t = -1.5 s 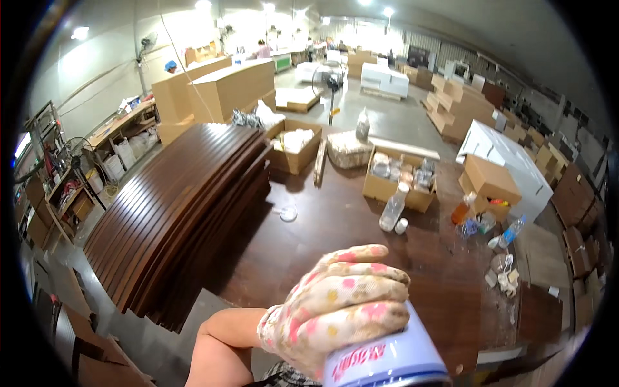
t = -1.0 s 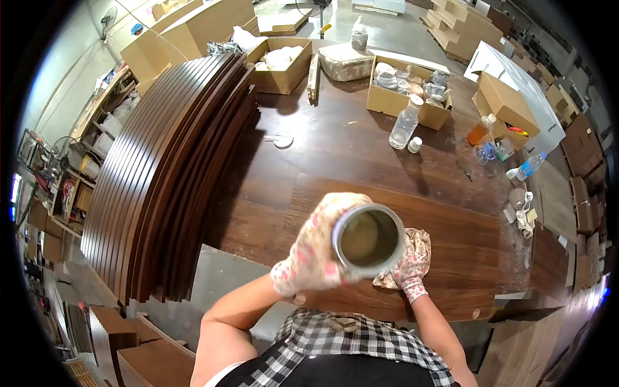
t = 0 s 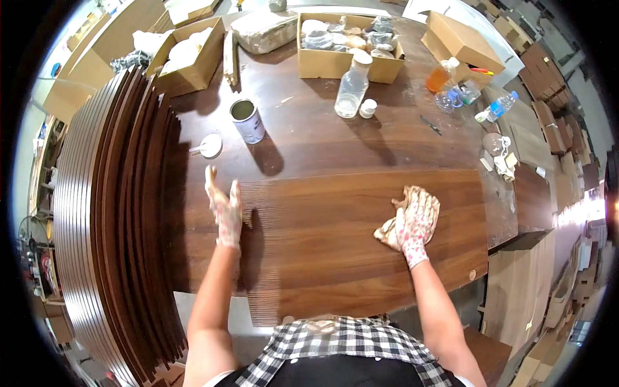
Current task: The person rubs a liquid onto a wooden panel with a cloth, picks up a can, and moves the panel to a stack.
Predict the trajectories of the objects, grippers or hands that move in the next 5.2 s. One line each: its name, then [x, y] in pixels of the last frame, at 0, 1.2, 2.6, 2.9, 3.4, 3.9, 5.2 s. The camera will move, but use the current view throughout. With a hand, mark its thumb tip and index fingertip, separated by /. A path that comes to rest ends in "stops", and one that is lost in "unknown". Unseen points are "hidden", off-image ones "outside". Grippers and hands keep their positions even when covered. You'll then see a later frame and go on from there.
stained beige cloth: [408, 221] [446, 186] [312, 206] [318, 209] [288, 201] [314, 217] [447, 255]
left hand: [235, 183]/[207, 168] [237, 214]/[223, 196] [244, 220]/[231, 202] [254, 223]/[235, 207] [263, 223]/[243, 208] [259, 217]/[245, 199] [216, 190]/[208, 176]
right hand: [398, 209]/[413, 188] [431, 184]/[449, 167] [297, 211]/[292, 188] [306, 213]/[295, 192] [276, 206]/[262, 187] [293, 221]/[295, 196] [424, 251]/[449, 233]

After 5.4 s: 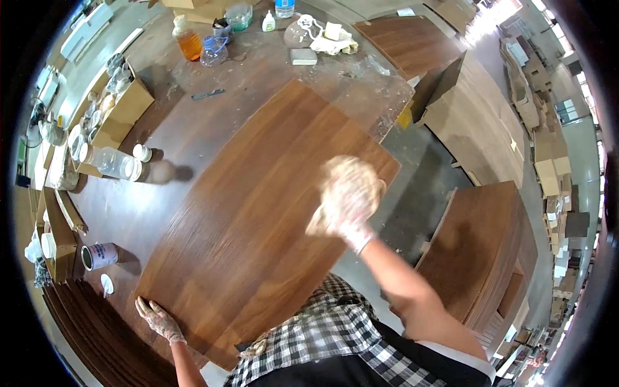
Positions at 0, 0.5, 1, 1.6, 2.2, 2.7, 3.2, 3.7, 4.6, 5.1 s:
stained beige cloth: [345, 194] [415, 175] [400, 172] [344, 170] [265, 263] [283, 183] [261, 267] [239, 272] [321, 202] [282, 207]
clear plastic bottle with white cap: [112, 162] [112, 162] [112, 162] [112, 162] [97, 180] [162, 313] [231, 322] [223, 307] [177, 330] [174, 340]
left hand: [149, 302]/[138, 297] [146, 298]/[134, 293] [147, 305]/[135, 301] [156, 309]/[144, 305] [124, 167]/[97, 173] [190, 288]/[162, 258] [216, 305]/[203, 275] [236, 287]/[205, 269] [206, 305]/[176, 305] [210, 309]/[178, 307]
right hand: [323, 200]/[332, 175] [413, 156]/[421, 150] [402, 152]/[406, 146] [320, 178]/[326, 140] [257, 269]/[239, 250] [280, 162]/[274, 158] [262, 253]/[252, 239] [238, 271]/[227, 247] [307, 207]/[313, 184] [265, 231]/[255, 211]

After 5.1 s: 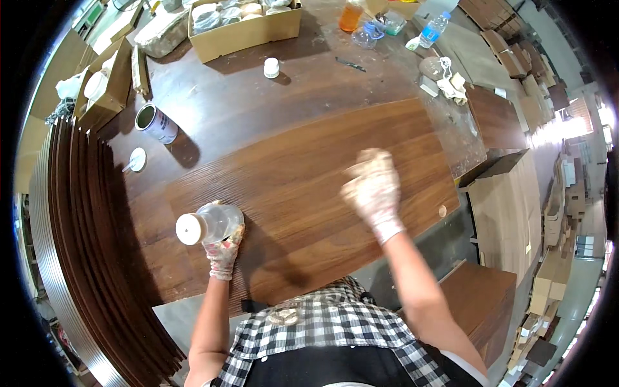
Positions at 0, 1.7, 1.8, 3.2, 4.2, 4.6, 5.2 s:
stained beige cloth: [368, 180] [310, 203] [299, 212] [317, 225] [315, 143] [432, 135] [426, 138]
clear plastic bottle with white cap: [210, 224] [208, 205] [207, 207] [172, 287] [176, 238] [221, 115] [247, 60]
left hand: [243, 226]/[211, 206] [235, 216]/[207, 199] [235, 218]/[209, 200] [205, 275]/[171, 270] [220, 234]/[184, 216] [252, 130]/[229, 115] [232, 135]/[208, 115]
right hand: [340, 190]/[342, 170] [321, 203]/[326, 187] [305, 212]/[308, 195] [304, 238]/[298, 216] [303, 151]/[303, 130] [421, 132]/[434, 116] [421, 134]/[432, 120]

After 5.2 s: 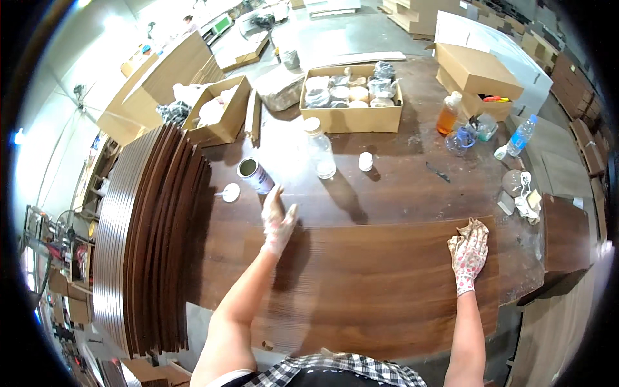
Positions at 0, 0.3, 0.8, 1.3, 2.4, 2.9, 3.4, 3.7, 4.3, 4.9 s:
stained beige cloth: [468, 244] [393, 241] [471, 262] [490, 236] [577, 198] [545, 237] [488, 330] [485, 324] [417, 258] [351, 276]
brown wooden panel, grooved on one side: [372, 288] [372, 288] [372, 288] [358, 291] [327, 240] [335, 274] [345, 289] [367, 271] [355, 288] [352, 303]
left hand: [294, 206]/[278, 185] [266, 239]/[253, 222] [266, 232]/[257, 217] [234, 315]/[231, 311] [197, 255]/[206, 242] [192, 256]/[204, 254] [220, 307]/[234, 304] [245, 297]/[251, 295] [243, 313]/[246, 310] [230, 328]/[236, 326]
right hand: [463, 240]/[478, 226] [380, 241]/[392, 225] [461, 253]/[470, 241] [484, 230]/[491, 225] [586, 193]/[581, 180] [558, 240]/[549, 230] [502, 310]/[493, 298] [488, 313]/[480, 307] [396, 249]/[410, 231] [337, 287]/[333, 270]

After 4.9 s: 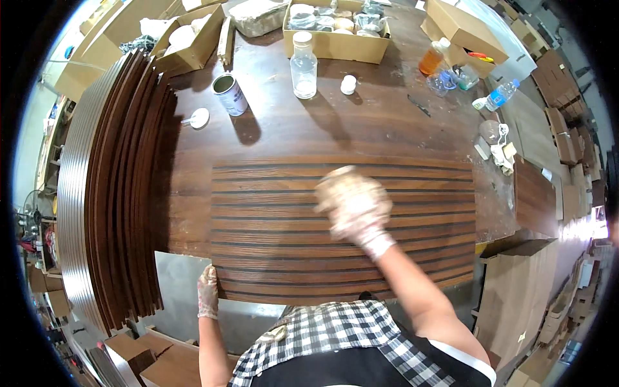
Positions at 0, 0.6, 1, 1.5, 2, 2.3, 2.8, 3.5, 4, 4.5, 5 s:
stained beige cloth: [350, 197] [270, 248] [290, 255] [463, 247] [402, 232] [383, 247] [488, 311] [441, 264] [342, 177] [187, 164] [125, 211]
brown wooden panel, grooved on one side: [343, 230] [349, 218] [349, 211] [334, 209] [344, 242] [344, 260] [336, 250] [304, 213] [166, 209] [127, 237] [115, 234]
left hand: [212, 266]/[217, 263] [220, 258]/[218, 251] [225, 238]/[225, 235] [212, 245]/[213, 243] [208, 264]/[208, 260] [202, 281]/[206, 284] [234, 256]/[240, 256] [222, 283]/[228, 279] [187, 342]/[198, 337] [188, 359]/[192, 350] [156, 353]/[149, 344]
right hand: [335, 209]/[331, 190] [266, 252]/[257, 232] [290, 259]/[278, 241] [462, 231]/[465, 221] [395, 223]/[400, 207] [371, 249]/[372, 228] [503, 301]/[496, 289] [420, 185]/[414, 174] [338, 118]/[326, 120] [176, 108]/[173, 121] [134, 141]/[150, 156]

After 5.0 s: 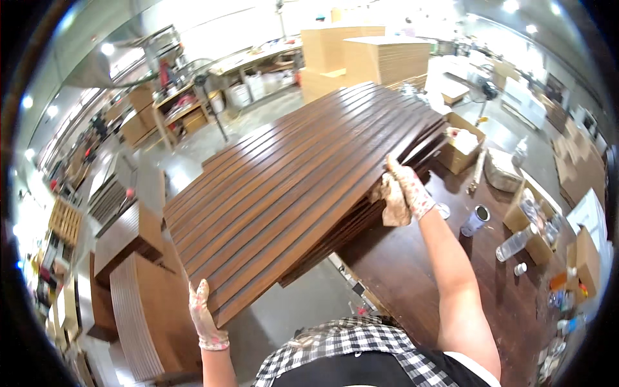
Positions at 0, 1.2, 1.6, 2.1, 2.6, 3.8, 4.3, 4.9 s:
open lavender drink can: [475, 221] [475, 221] [445, 208] [432, 217] [404, 213] [462, 194] [460, 153] [453, 227]
stained beige cloth: [393, 199] [442, 276] [442, 276] [442, 276] [442, 276] hidden hidden hidden
brown wooden panel, grooved on one side: [300, 184] [317, 124] stops
left hand: [203, 280]/[200, 264] [352, 243]/[340, 210] [377, 249]/[380, 227] [403, 247]/[405, 213] [407, 244]/[405, 216] [460, 185]/[475, 163] [458, 150]/[470, 136] [453, 220]/[473, 178]
right hand: [391, 159]/[387, 180] [460, 219]/[484, 210] [432, 219]/[450, 199] [418, 231]/[437, 208] [426, 247]/[436, 231] [443, 266]/[447, 257] [442, 258]/[444, 248] [449, 263]/[451, 255]

